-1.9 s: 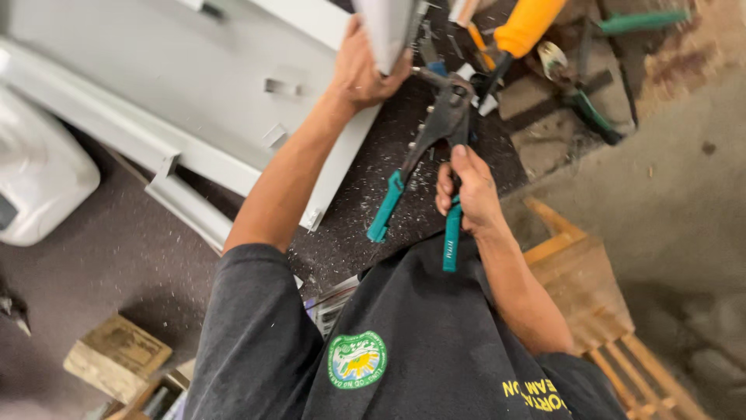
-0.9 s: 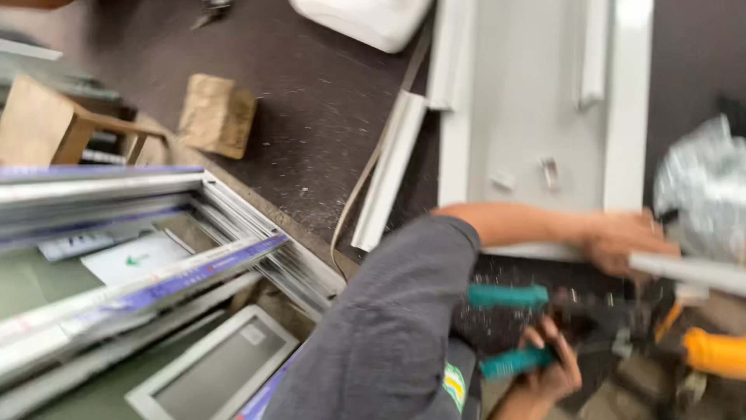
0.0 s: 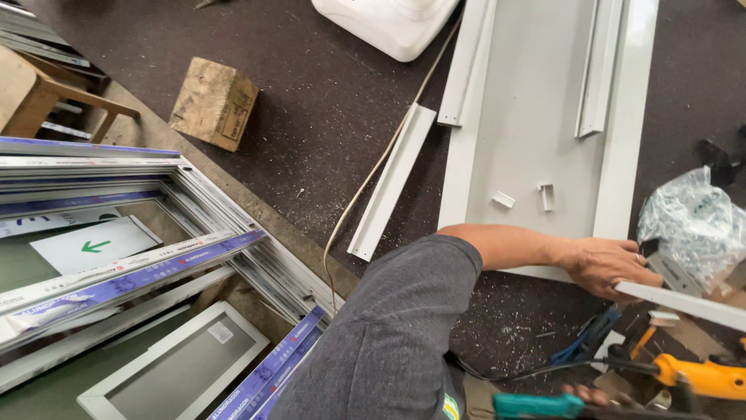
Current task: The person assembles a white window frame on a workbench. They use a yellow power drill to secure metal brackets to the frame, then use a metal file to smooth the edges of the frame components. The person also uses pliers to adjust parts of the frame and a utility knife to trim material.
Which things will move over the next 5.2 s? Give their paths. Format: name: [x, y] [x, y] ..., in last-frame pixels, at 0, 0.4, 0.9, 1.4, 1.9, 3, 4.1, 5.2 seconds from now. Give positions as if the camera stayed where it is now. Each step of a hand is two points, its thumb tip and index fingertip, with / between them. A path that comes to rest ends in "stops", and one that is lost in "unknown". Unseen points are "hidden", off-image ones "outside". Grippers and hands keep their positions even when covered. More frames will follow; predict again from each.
hand rivet gun with teal handles: [589, 409] outside outside outside [600, 346] [594, 307] [611, 313] [616, 309]
left hand: [628, 305]/[659, 291] [633, 318]/[662, 307] [659, 269]/[664, 262] [675, 281]/[695, 276] [664, 280]/[679, 275] [658, 271]/[682, 257] [674, 273]/[691, 263] [689, 273]/[709, 261]
right hand: [579, 213]/[588, 198] outside outside outside [623, 360]/[613, 349] [641, 314]/[606, 283] [640, 342]/[594, 281] [619, 331]/[587, 301]

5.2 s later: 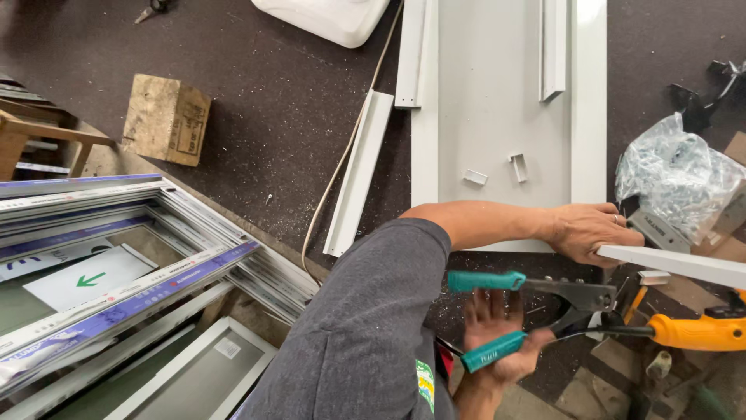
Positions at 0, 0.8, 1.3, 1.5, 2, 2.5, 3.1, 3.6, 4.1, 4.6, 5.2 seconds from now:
right hand: [543, 328]/[516, 298] [557, 341]/[514, 274] [556, 335]/[526, 297] [533, 335]/[529, 318] [543, 340]/[503, 269] [523, 299]/[512, 278] [530, 338]/[524, 318] [535, 317]/[514, 283] [535, 347]/[515, 331] [545, 345]/[505, 274] [519, 293]/[513, 280]

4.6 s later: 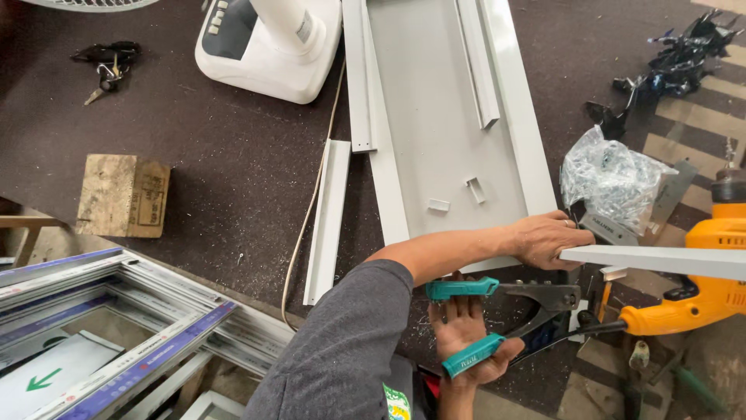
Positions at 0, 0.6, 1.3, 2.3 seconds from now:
hand rivet gun with teal handles: [515, 310] [516, 301] outside outside
yellow power drill: [713, 271] [713, 271] [713, 271] [680, 349]
left hand: [577, 267]/[587, 253] [579, 266]/[586, 250] [592, 285]/[599, 271] [586, 304]/[582, 294]
right hand: [521, 346]/[476, 285] [491, 301]/[484, 290] outside [711, 371]/[723, 364]

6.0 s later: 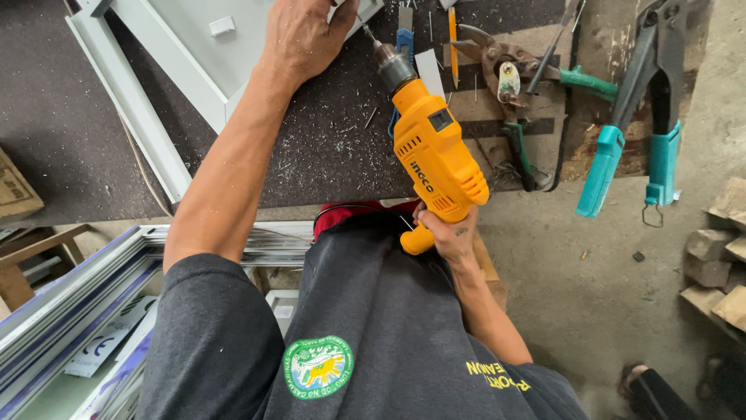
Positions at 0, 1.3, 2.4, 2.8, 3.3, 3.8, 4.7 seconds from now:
hand rivet gun with teal handles: [643, 105] [643, 105] [643, 105] [643, 105] [666, 109] [527, 258] [450, 220]
yellow power drill: [434, 152] [437, 152] outside outside stops
left hand: [349, 3]/outside outside outside outside outside outside outside
right hand: [423, 212]/[425, 190] [425, 210]/[427, 187] outside [570, 29]/outside [618, 109]/[720, 73] [523, 277]/[565, 206] [450, 225]/[491, 179]

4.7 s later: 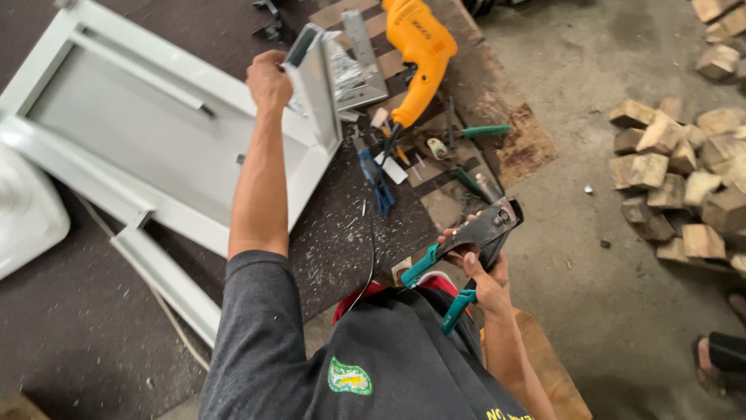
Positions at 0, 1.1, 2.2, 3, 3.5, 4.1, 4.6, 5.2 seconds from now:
hand rivet gun with teal handles: [466, 251] [375, 264] [373, 270] [368, 267] [355, 234] [353, 221] [354, 222] [348, 225]
small metal rivet: hidden [326, 185] [350, 208] [350, 209] [345, 184] hidden hidden hidden
left hand: [285, 70]/[289, 58] [307, 182]/[316, 175] [340, 200]/[350, 201] [340, 203]/[342, 208] [324, 180]/[318, 171] [329, 217]/[317, 213] [329, 251]/[307, 246] [316, 208]/[299, 191]
right hand: [469, 252]/[471, 217] [403, 266]/[370, 236] [400, 248]/[354, 258] [392, 238]/[355, 252] [368, 209]/[349, 220] [371, 197]/[344, 209] [369, 233]/[320, 239] [352, 245]/[334, 256]

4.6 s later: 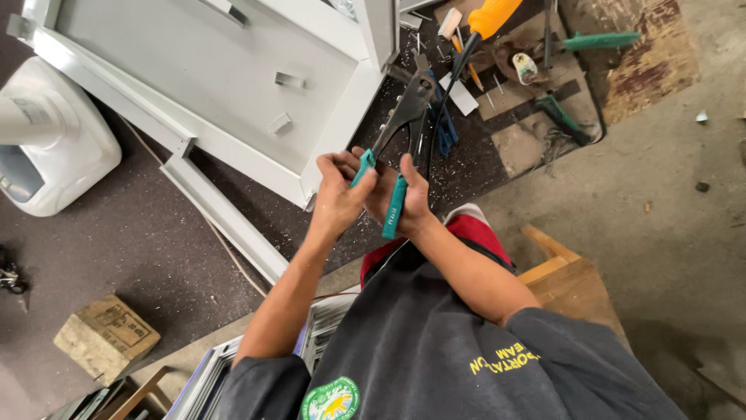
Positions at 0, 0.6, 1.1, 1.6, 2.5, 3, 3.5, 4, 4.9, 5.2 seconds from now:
hand rivet gun with teal handles: [400, 138] [392, 138] [389, 135] [380, 124] [385, 132] [386, 123] [391, 129] [379, 124] [382, 124] [378, 119]
left hand: [367, 169]/[341, 159] [352, 111]/[333, 88] [341, 110]/[332, 98] [331, 107]/[328, 102] stops
right hand: [418, 154]/[357, 154] [393, 163]/[372, 174] [410, 156]/[355, 147] [373, 141]/[349, 140] [424, 153]/[343, 154] [404, 149]/[366, 154] [412, 165]/[364, 161] [371, 133]/[349, 146] [413, 143]/[342, 149] [364, 138]/[347, 148]

